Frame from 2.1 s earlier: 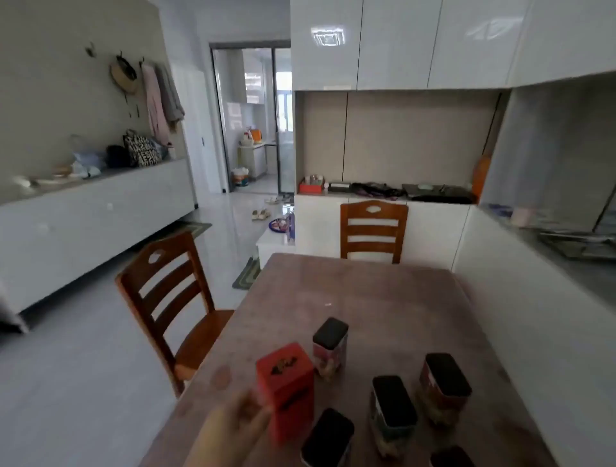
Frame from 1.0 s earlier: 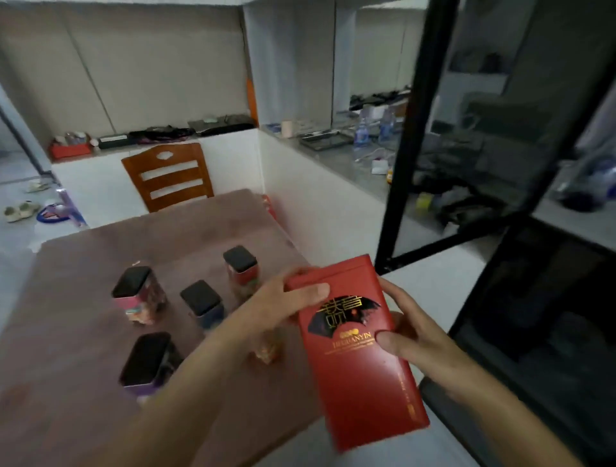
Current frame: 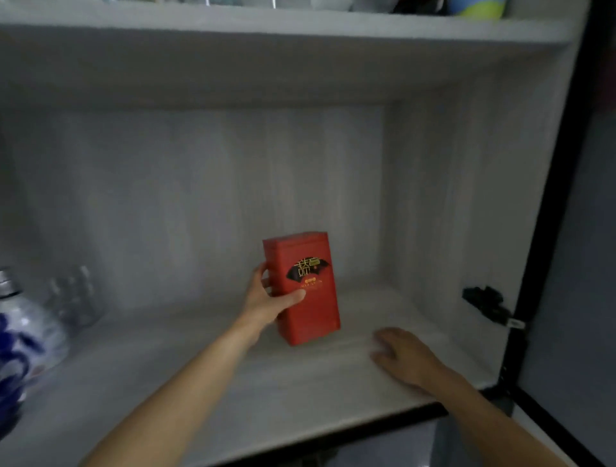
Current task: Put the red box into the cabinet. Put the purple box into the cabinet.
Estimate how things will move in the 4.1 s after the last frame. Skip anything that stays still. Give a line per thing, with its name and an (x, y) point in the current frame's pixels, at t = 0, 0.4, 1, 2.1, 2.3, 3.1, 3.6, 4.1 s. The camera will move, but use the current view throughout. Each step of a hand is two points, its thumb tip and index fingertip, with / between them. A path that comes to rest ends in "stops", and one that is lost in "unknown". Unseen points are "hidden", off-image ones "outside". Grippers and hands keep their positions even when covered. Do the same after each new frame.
tall red tea box: (303, 287) (345, 256) (366, 252) hidden hidden hidden hidden hidden
left hand: (305, 293)/(273, 261) (348, 266)/(339, 248) (370, 265)/(346, 245) outside unknown
right hand: (371, 351)/(375, 328) (371, 338)/(373, 320) (371, 340)/(373, 320) (144, 436)/(147, 421) unknown

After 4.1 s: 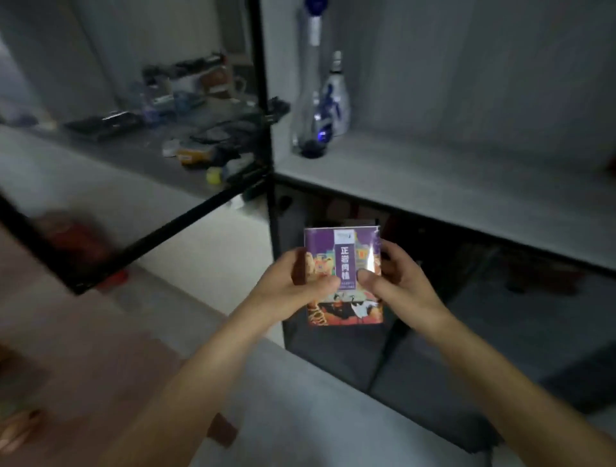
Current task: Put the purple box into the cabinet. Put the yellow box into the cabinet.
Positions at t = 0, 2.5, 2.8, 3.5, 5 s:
purple tea tin: (344, 275) hidden hidden hidden (609, 139)
yellow tea tin: outside outside outside outside (510, 134)

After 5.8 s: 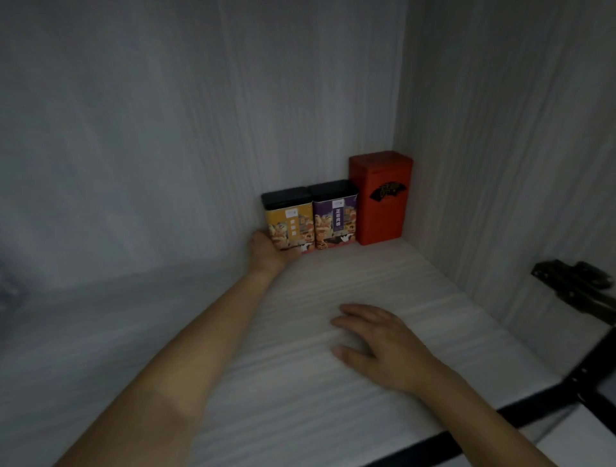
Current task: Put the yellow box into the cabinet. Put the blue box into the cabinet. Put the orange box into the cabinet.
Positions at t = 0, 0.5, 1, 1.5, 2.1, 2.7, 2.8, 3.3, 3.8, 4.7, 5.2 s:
blue tea tin: hidden hidden hidden hidden hidden hidden hidden (208, 357) (233, 242) (243, 234) (243, 234)
left hand: (302, 250)/(275, 238) outside unknown

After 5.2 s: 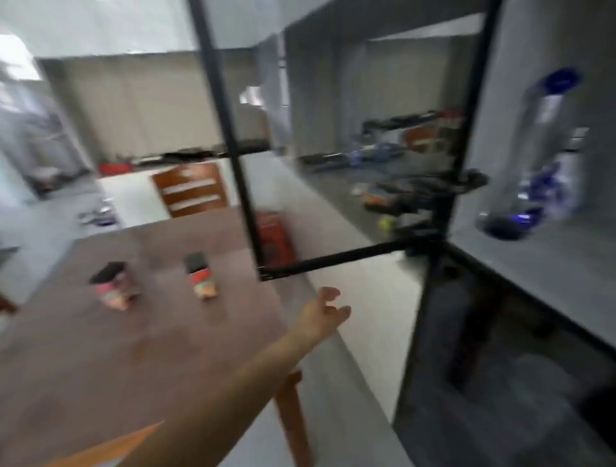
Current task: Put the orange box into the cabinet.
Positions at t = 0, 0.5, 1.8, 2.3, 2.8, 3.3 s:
orange tea tin: (200, 275) (200, 275) (184, 304) (298, 411) outside outside

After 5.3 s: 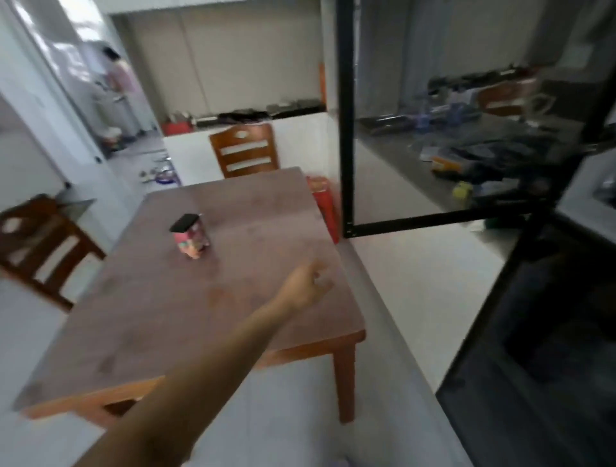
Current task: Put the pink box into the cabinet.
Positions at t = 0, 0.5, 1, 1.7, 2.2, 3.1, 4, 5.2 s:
pink tea tin: (191, 236) (191, 236) (191, 233) (303, 326) outside outside outside outside

